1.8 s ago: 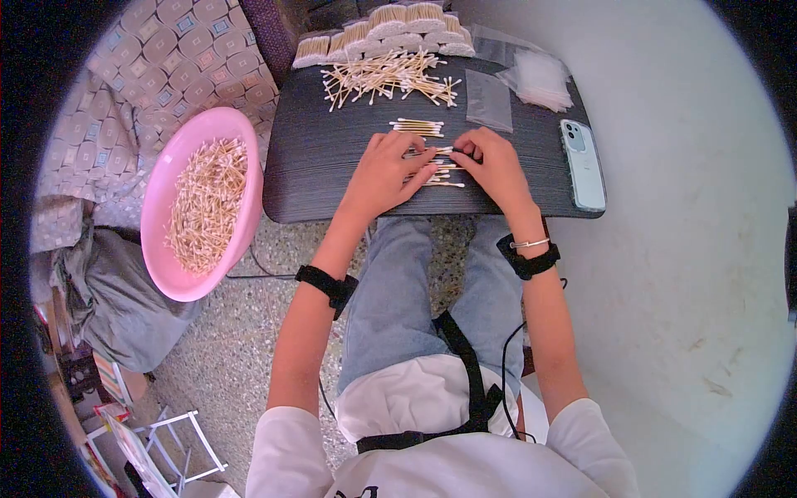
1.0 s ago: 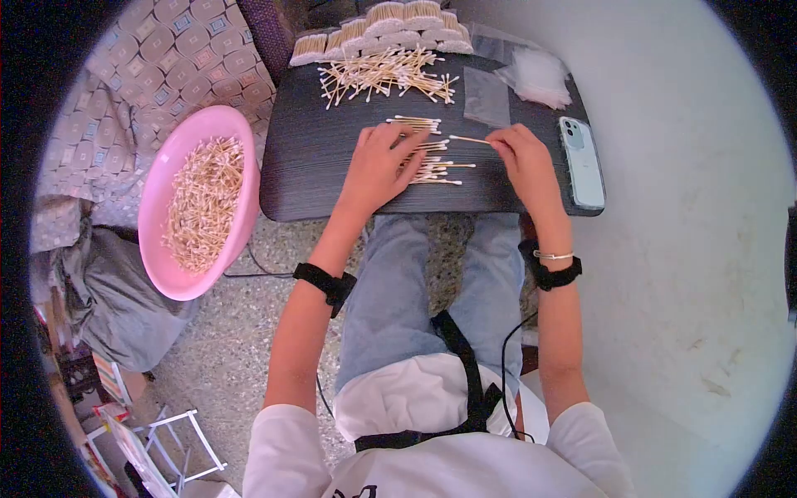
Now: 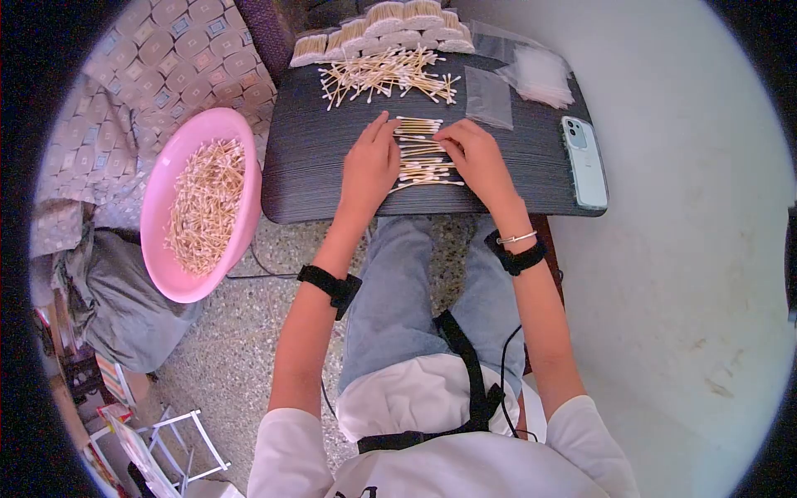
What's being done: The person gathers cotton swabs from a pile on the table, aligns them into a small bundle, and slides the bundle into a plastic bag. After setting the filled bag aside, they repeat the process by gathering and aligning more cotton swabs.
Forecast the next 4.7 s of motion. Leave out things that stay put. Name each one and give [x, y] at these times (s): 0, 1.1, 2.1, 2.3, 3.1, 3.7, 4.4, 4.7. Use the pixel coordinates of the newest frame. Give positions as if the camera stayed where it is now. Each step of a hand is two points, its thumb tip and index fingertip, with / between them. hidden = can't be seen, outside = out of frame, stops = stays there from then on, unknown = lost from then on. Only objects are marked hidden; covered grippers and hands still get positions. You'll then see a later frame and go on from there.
left hand: [390, 139]/[395, 121] [390, 141]/[395, 131] [386, 139]/[384, 125] [392, 139]/[387, 121] [409, 142]/[404, 124] stops
right hand: [442, 144]/[440, 140] [421, 148]/[425, 141] [439, 140]/[445, 125] [434, 138]/[436, 120] [436, 140]/[428, 123] [433, 136]/[431, 126] [446, 137]/[444, 126] [464, 141]/[458, 132]

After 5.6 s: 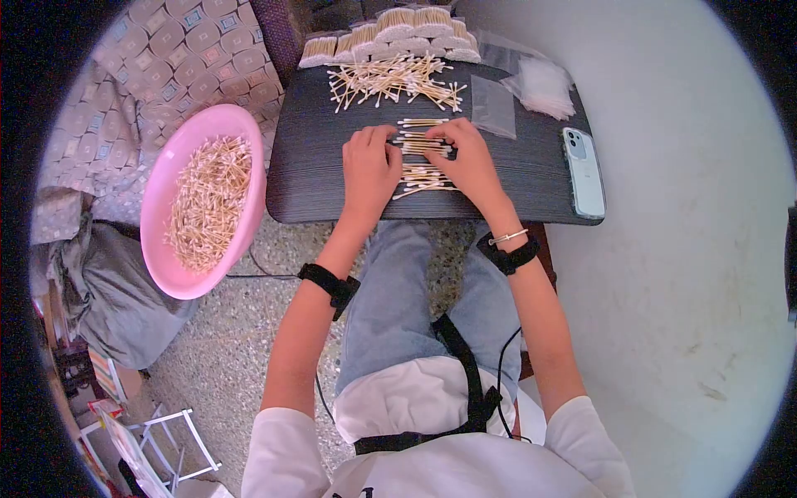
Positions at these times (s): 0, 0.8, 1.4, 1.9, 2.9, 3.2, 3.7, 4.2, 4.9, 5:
left hand: [390, 148]/[391, 132] [391, 149]/[389, 134] [399, 153]/[404, 135] [424, 199]/[413, 160] [423, 214]/[413, 164] [425, 217]/[413, 165] unknown
right hand: [431, 152]/[431, 137] [450, 150]/[452, 138] [435, 185]/[431, 154] [431, 198]/[430, 166] [434, 198]/[430, 167] [433, 197]/[429, 167] [442, 191]/[451, 156] [452, 202]/[445, 173] [448, 214]/[437, 187] [448, 214]/[436, 187]

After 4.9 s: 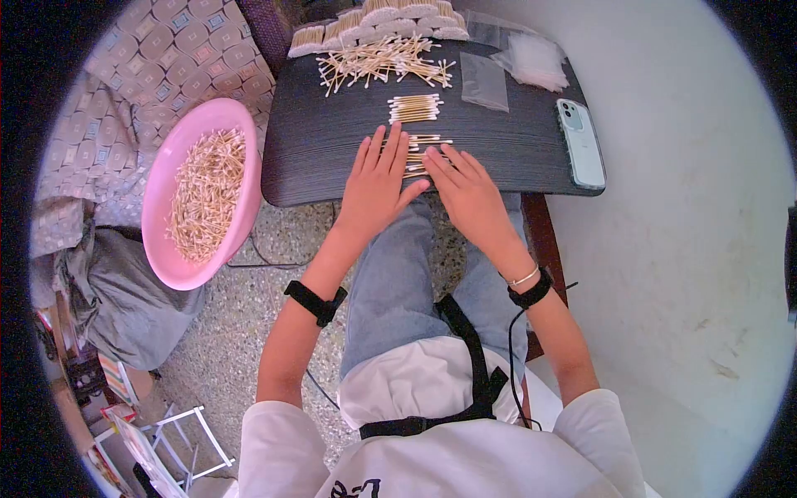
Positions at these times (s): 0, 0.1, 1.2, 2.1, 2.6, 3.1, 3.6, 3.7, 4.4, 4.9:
right hand: [442, 187]/[429, 160] [442, 187]/[429, 161] [454, 136]/[445, 121] [446, 143]/[443, 135] [450, 140]/[445, 133] [446, 146]/[431, 132] [429, 153]/[427, 142] [428, 153]/[428, 145] [434, 149]/[433, 142] [433, 148]/[431, 139]

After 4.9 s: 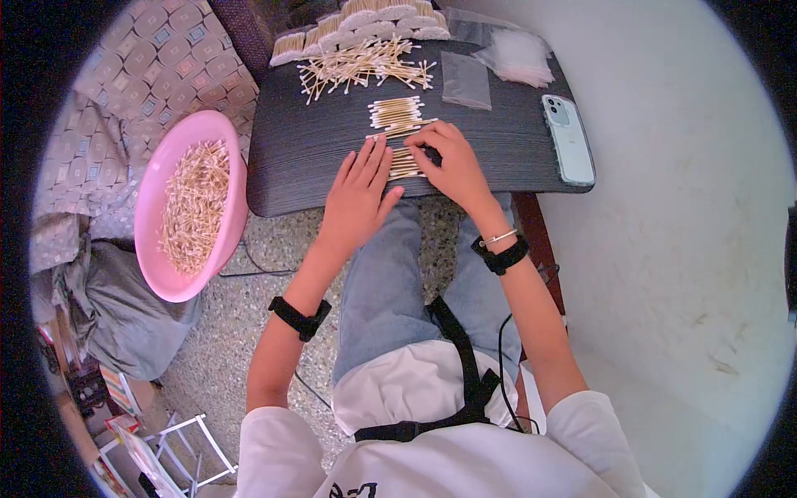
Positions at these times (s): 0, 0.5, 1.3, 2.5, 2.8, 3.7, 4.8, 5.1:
bundle of cotton swabs: [401, 162] [404, 154] [400, 146] [391, 137] stops
left hand: [394, 186]/[389, 148] [392, 169]/[390, 132] [414, 202]/[400, 155] [343, 110]/[338, 96] [346, 103]/[343, 90] [373, 142]/[360, 104] [385, 128]/[371, 98] [388, 159]/[385, 124]
right hand: [413, 152]/[411, 143] [407, 171]/[401, 141] [419, 151]/[415, 128] [417, 125]/[422, 92] [401, 121]/[405, 89] [410, 145]/[407, 103] [405, 138]/[413, 104] [397, 161]/[400, 123]

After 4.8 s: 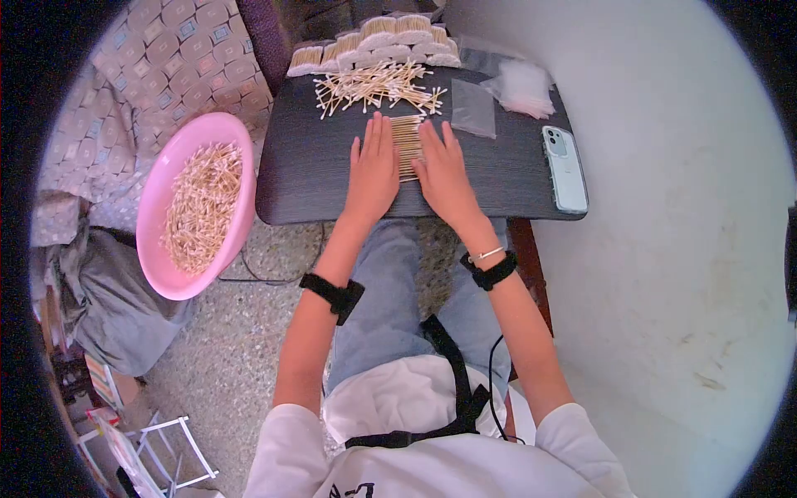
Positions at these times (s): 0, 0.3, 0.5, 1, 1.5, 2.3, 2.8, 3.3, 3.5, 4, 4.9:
bundle of cotton swabs: [406, 162] [404, 163] [404, 163] [401, 176] [400, 180] [403, 189] [422, 249] [435, 259] [439, 272] [448, 254] [499, 278]
left hand: [395, 149]/[385, 119] [397, 179]/[396, 146] [397, 181]/[397, 150] [388, 189]/[400, 163] [389, 184]/[391, 174] [392, 193]/[393, 183] [421, 222]/[431, 188] [439, 268]/[452, 239] [440, 287]/[453, 262] [440, 246]/[443, 242] [474, 161]/[470, 131]
right hand: [414, 160]/[424, 129] [405, 182]/[411, 146] [409, 183]/[410, 150] [414, 185]/[409, 169] [408, 182]/[410, 178] [413, 191]/[412, 184] [415, 260]/[417, 253] [431, 272]/[428, 291] [439, 276]/[439, 301] [443, 261]/[440, 255] [504, 284]/[496, 293]

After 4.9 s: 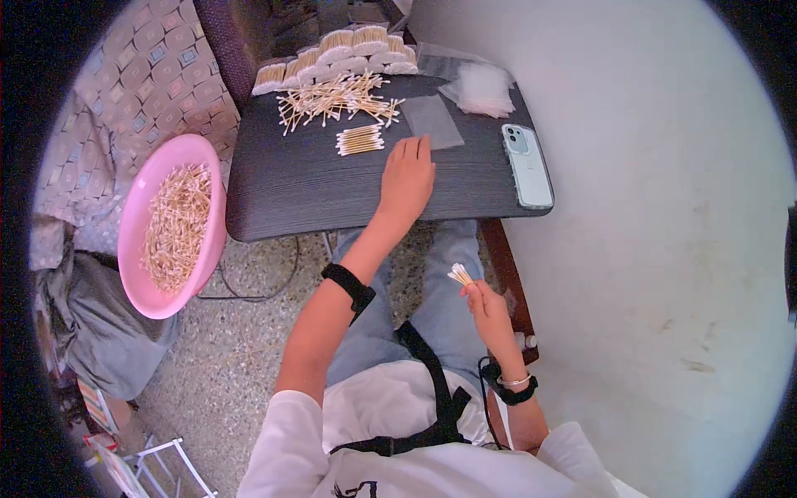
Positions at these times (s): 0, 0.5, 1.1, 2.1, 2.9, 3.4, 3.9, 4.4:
bundle of cotton swabs: [464, 279] [462, 254] [472, 230] [470, 233] [469, 254] [451, 245] [479, 255] [475, 264]
small clear zip bag: [431, 122] [442, 160] [460, 188] [457, 184] [447, 217] [436, 218] [460, 234] [450, 241]
left hand: [432, 165]/[426, 136] [443, 194]/[439, 190] [455, 221]/[452, 216] [462, 229]/[455, 216] [476, 255]/[473, 241] [474, 258]/[467, 239] [436, 248]/[438, 231] [444, 252]/[447, 225]
right hand: [470, 285]/[463, 294] [469, 263]/[462, 273] [479, 241]/[468, 252] [478, 244]/[460, 255] [504, 242]/[482, 221] [490, 243]/[464, 227] [505, 240]/[500, 241] [486, 236]/[500, 243]

